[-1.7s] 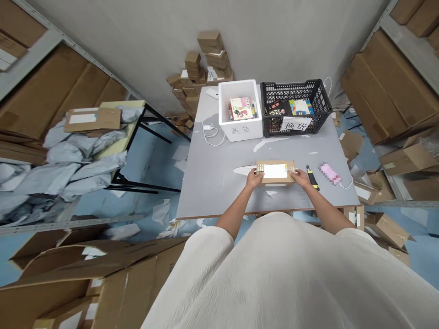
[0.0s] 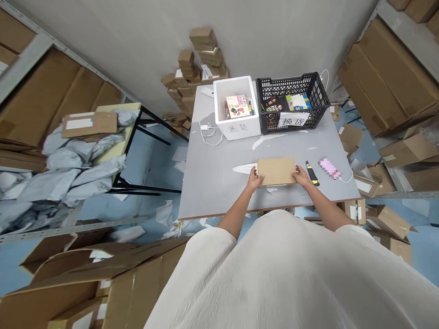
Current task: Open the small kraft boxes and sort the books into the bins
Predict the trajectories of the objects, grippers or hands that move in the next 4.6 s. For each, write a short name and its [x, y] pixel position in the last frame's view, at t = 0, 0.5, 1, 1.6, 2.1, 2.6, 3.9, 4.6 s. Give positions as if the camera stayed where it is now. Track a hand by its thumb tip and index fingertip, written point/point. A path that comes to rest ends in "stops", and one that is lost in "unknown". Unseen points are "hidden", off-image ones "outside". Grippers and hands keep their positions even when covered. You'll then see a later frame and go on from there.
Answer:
small kraft box with white label: [276, 171] [279, 168] [279, 169] [278, 166] [278, 166] [286, 162] [285, 159] [270, 160]
left hand: [265, 175]/[255, 165] [265, 174]/[255, 159] [265, 170]/[258, 167] [266, 170]/[262, 164] [266, 169]/[263, 163] [279, 165]/[277, 157] [279, 168]/[286, 162] [279, 162]/[275, 153]
right hand: [291, 172]/[293, 165] [292, 171]/[296, 159] [292, 166]/[295, 164] [291, 167]/[292, 165] [292, 165]/[292, 164] [306, 158]/[304, 156] [298, 160]/[299, 158] [284, 158]/[280, 160]

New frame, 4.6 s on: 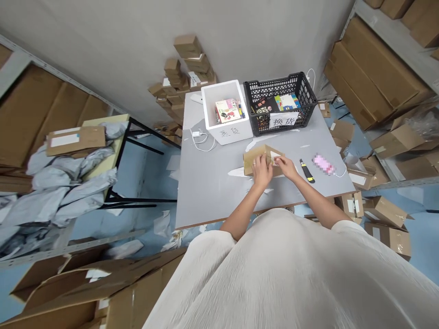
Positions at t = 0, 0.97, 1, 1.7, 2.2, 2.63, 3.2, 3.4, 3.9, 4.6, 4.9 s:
black and yellow utility knife: [307, 171] [307, 171] [307, 171] [305, 168] [304, 169] [306, 162] [266, 165] [262, 164] [262, 164] [279, 160] [293, 158]
left hand: [272, 163]/[267, 154] [257, 177]/[251, 168] [259, 177]/[253, 168] [265, 177]/[268, 172] [264, 177]/[266, 172] [265, 177]/[266, 171] [258, 182]/[261, 172] stops
right hand: [276, 158]/[273, 161] [280, 168]/[281, 164] [281, 168]/[282, 165] [304, 173]/[305, 170] [303, 175]/[304, 170] [303, 161]/[304, 161] [270, 166]/[267, 164] [267, 166]/[265, 164] [266, 164]/[264, 164] [280, 161]/[281, 162] [298, 159]/[296, 160]

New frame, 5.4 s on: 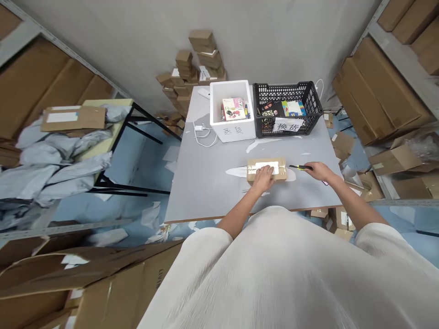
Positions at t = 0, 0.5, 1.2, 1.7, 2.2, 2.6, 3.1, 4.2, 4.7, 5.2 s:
black and yellow utility knife: [304, 167] [297, 167] [295, 169] [298, 174] [296, 172] [299, 171] [296, 174] [298, 172] [281, 161] [282, 161]
left hand: [273, 180]/[274, 169] [274, 182]/[275, 171] [274, 182]/[276, 171] [274, 183]/[276, 171] [275, 183]/[278, 170] [271, 169]/[274, 160] [270, 171]/[275, 160] [272, 169]/[274, 161] [267, 180]/[267, 170] [259, 177]/[259, 168]
right hand: [306, 169]/[303, 168] [299, 169]/[296, 169] [295, 172]/[296, 175] [297, 177]/[299, 180] [294, 172]/[297, 176] [299, 172]/[296, 171] [297, 177]/[293, 171] [298, 175]/[297, 170] [281, 165]/[279, 159] [283, 165]/[283, 162]

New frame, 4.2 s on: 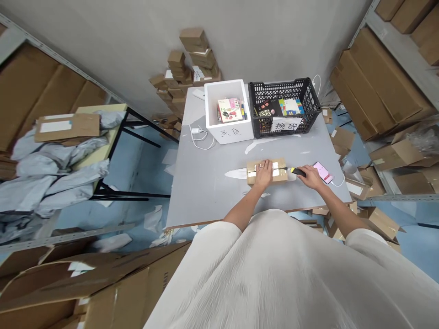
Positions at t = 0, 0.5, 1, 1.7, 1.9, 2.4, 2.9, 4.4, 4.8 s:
black and yellow utility knife: [298, 172] [280, 161] [281, 161] [291, 165] [291, 165] [291, 174] [297, 172] [296, 177] [293, 175]
left hand: [271, 170]/[273, 161] [267, 182]/[266, 171] [259, 178]/[259, 169] [283, 176]/[277, 163] [279, 180]/[278, 163] [274, 184]/[279, 171] [274, 184]/[279, 173] [272, 172]/[276, 160] [274, 170]/[276, 160]
right hand: [299, 175]/[297, 169] [281, 165]/[278, 160] [282, 165]/[282, 162] [289, 167]/[290, 166] [288, 166]/[289, 165] [285, 168]/[288, 170] [297, 175]/[295, 174] [296, 179]/[292, 175] [293, 179]/[290, 173]

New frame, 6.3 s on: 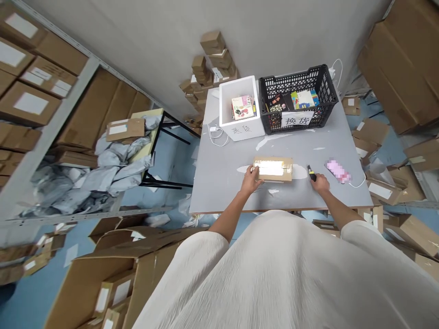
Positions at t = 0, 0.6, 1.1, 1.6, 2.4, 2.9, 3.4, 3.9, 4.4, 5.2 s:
small kraft box with white label: [273, 169] [276, 163] [280, 174] [281, 172] [280, 165] [281, 176] [279, 164] stops
black and yellow utility knife: [312, 175] hidden hidden hidden hidden hidden hidden [313, 176] [311, 176] [289, 158]
left hand: [263, 180]/[258, 166] [267, 173]/[261, 160] [272, 171]/[265, 163] [268, 168]/[259, 161] [268, 178]/[262, 163] [264, 169]/[259, 163] [272, 177]/[276, 169] stops
right hand: [309, 178]/[313, 175] [288, 171]/[294, 156] [293, 167]/[299, 159] [296, 169]/[303, 159] [296, 176]/[297, 165] [297, 169]/[301, 162] [299, 170]/[298, 164] [314, 183]/[317, 177] [311, 185]/[314, 178] [291, 161]/[288, 158]

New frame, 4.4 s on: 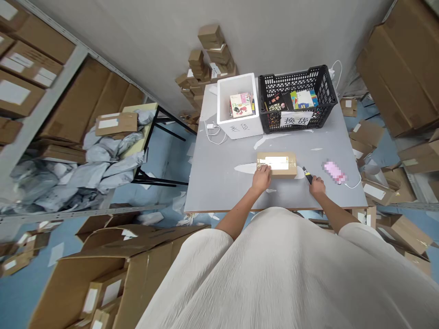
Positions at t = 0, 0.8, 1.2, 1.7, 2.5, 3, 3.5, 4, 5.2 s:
black and yellow utility knife: [309, 176] [288, 158] [276, 160] [274, 159] [286, 159] [297, 160] [319, 160] [315, 166] [309, 167]
left hand: [269, 177]/[272, 167] [267, 177]/[272, 167] [266, 179]/[272, 169] [267, 179]/[272, 170] [266, 178]/[271, 169] [266, 178]/[270, 169] [272, 176]/[275, 167] [285, 174]/[288, 164] [284, 175]/[287, 165]
right hand: [308, 185]/[311, 179] [289, 161]/[287, 158] [277, 163]/[276, 160] [276, 162]/[275, 160] [288, 161]/[288, 162] [300, 161]/[299, 161] [323, 162]/[321, 162] [315, 168]/[315, 168] [306, 170]/[310, 173]

